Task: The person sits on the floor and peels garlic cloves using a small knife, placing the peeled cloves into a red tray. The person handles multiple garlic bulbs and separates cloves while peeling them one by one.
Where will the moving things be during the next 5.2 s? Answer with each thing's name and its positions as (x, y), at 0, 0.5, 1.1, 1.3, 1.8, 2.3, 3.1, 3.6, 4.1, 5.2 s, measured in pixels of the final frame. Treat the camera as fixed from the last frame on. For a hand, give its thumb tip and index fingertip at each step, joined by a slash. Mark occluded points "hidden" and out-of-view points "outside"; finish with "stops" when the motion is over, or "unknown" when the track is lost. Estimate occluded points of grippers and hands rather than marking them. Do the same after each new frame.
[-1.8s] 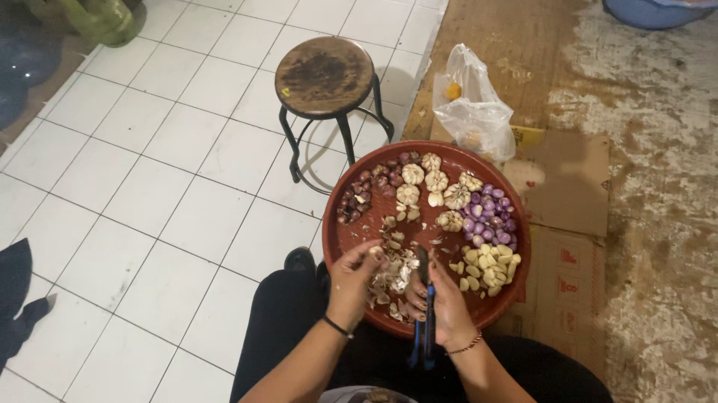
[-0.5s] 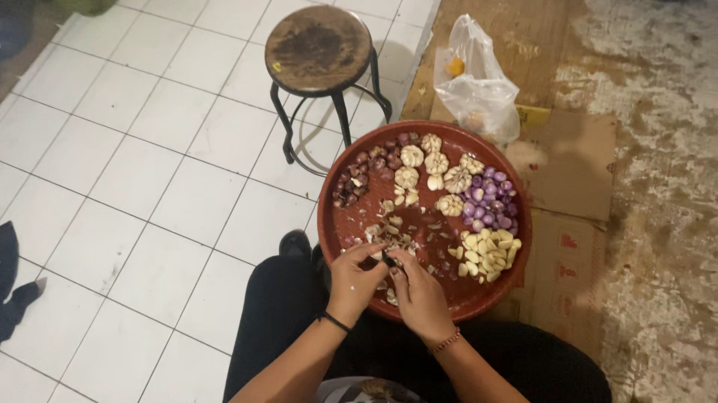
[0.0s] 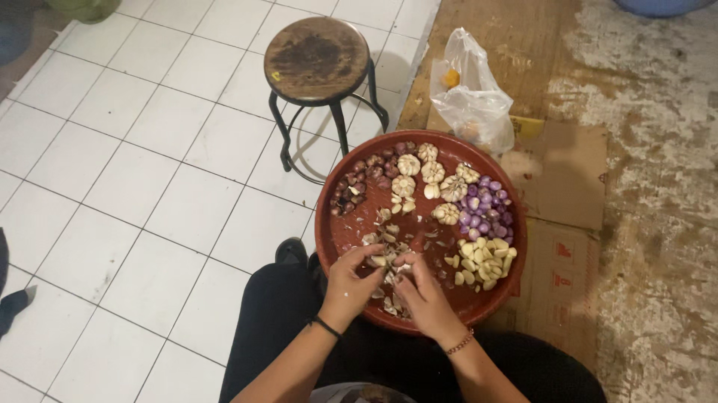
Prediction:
garlic clove: (379, 261) (378, 265) (382, 261) (386, 265) (380, 250) (381, 252) (379, 249) (383, 250) stops
left hand: (380, 270)/(381, 249) (384, 273)/(381, 257) (386, 269)/(380, 255) (392, 272)/(387, 260) (376, 262)/(383, 239) (380, 262)/(384, 239) (375, 258)/(386, 238) stops
right hand: (396, 280)/(392, 265) (392, 279)/(392, 264) (397, 270)/(394, 255) (399, 262)/(395, 253) (398, 272)/(397, 258) (396, 280)/(391, 253) (396, 282)/(390, 253) (401, 277)/(395, 251) (402, 278)/(394, 251) (403, 275)/(400, 240)

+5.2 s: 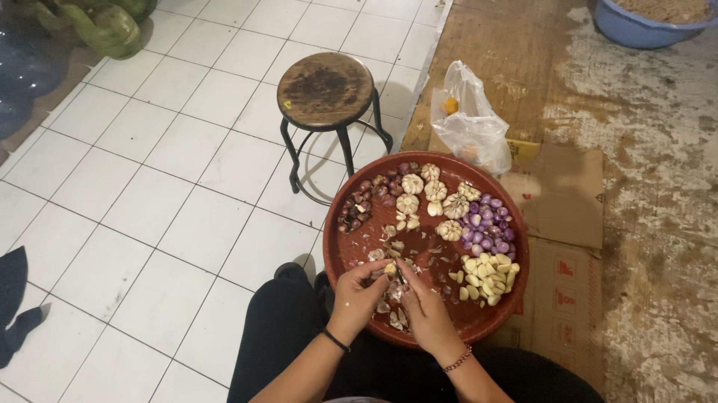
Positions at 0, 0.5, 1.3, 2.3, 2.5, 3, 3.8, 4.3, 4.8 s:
small knife with blue and black handle: (402, 282) (401, 282) (406, 306) (406, 311) (405, 309) (405, 281) stops
right hand: (404, 293)/(400, 260) (406, 292)/(398, 263) (405, 291)/(397, 267) (404, 292)/(394, 265) (403, 292)/(395, 263) (405, 278)/(399, 253) (399, 295)/(400, 256) (401, 293)/(399, 258) (406, 288)/(400, 261)

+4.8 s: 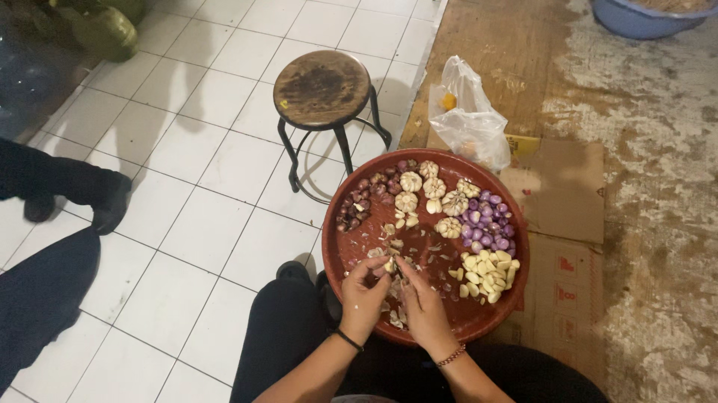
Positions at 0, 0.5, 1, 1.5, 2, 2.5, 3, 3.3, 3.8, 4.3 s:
small knife with blue and black handle: (402, 282) (410, 301) (398, 282) (400, 282) (404, 280) (402, 282) (401, 281) (402, 282) (409, 303) (409, 303)

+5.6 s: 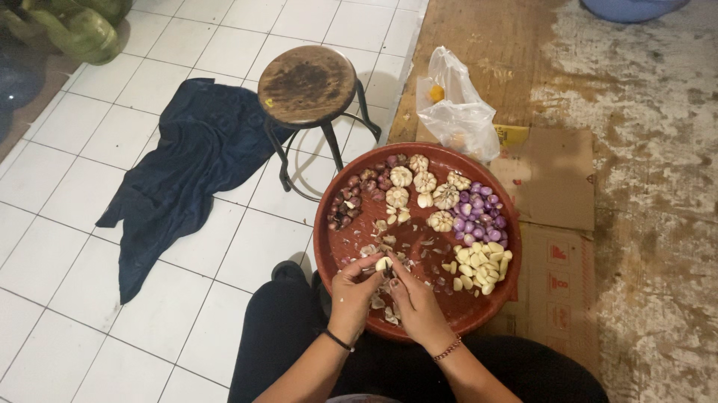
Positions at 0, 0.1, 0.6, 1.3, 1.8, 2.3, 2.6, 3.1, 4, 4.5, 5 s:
small knife with blue and black handle: (394, 279) (393, 278) (394, 278) (398, 282) (393, 278) (394, 281) (395, 282) (402, 298) (403, 297) (396, 285) (396, 278)

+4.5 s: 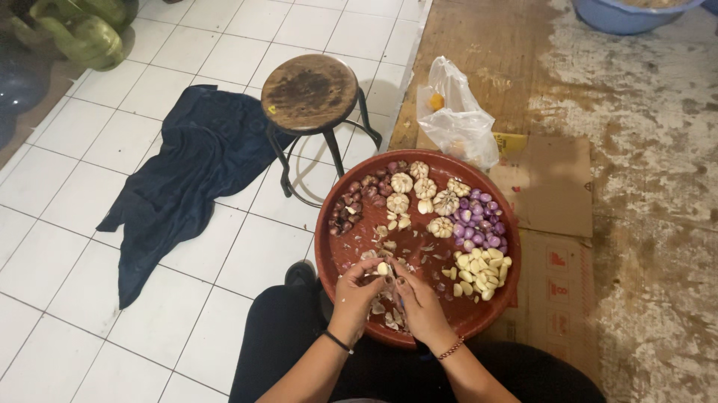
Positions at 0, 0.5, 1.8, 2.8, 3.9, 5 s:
small knife with blue and black handle: (398, 289) (397, 282) (384, 282) hidden (423, 282) (425, 273)
garlic clove: (383, 269) (387, 266) (365, 257) (459, 258) hidden hidden
left hand: (385, 278)/(384, 261) (384, 275)/(386, 263) (363, 262)/(365, 250) (459, 262)/(460, 252) (401, 224)/(401, 215) (412, 220)/(411, 216)
right hand: (399, 281)/(390, 257) (402, 278)/(393, 256) (390, 298)/(387, 269) (378, 309)/(378, 296) (434, 254)/(413, 249) (415, 258)/(413, 251)

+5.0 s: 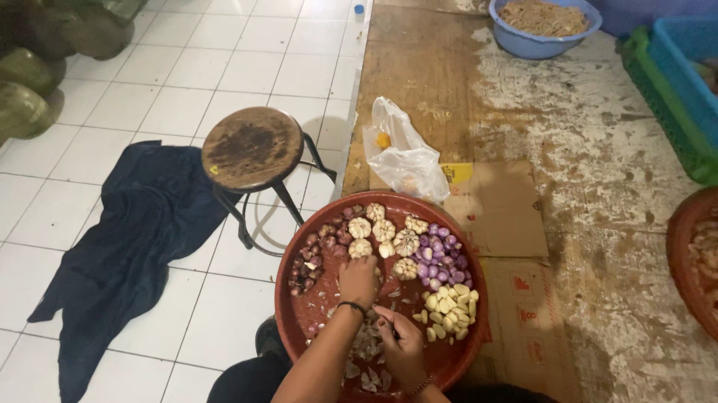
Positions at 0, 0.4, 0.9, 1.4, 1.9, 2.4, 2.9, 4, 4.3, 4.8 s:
small knife with blue and black handle: (394, 332) (392, 327) (413, 399) outside outside hidden hidden hidden hidden (376, 395)
garlic clove: (376, 269) (365, 292) (269, 346) (289, 359) (331, 345) (349, 352) stops
left hand: (375, 270)/(374, 267) (363, 297)/(369, 289) (273, 351)/(276, 341) (295, 358)/(300, 352) (330, 351)/(333, 339) (348, 353)/(351, 343) (345, 354)/(350, 344) (343, 352)/(345, 344) (347, 351)/(349, 346) (352, 363)/(355, 339)
right hand: (381, 319)/(378, 309) (382, 318)/(377, 305) outside/(338, 382) outside/(331, 398) (371, 362)/(365, 343) (361, 372)/(358, 353) (356, 371)/(356, 355) (359, 364)/(354, 354) (362, 363)/(357, 357) (365, 361)/(356, 355)

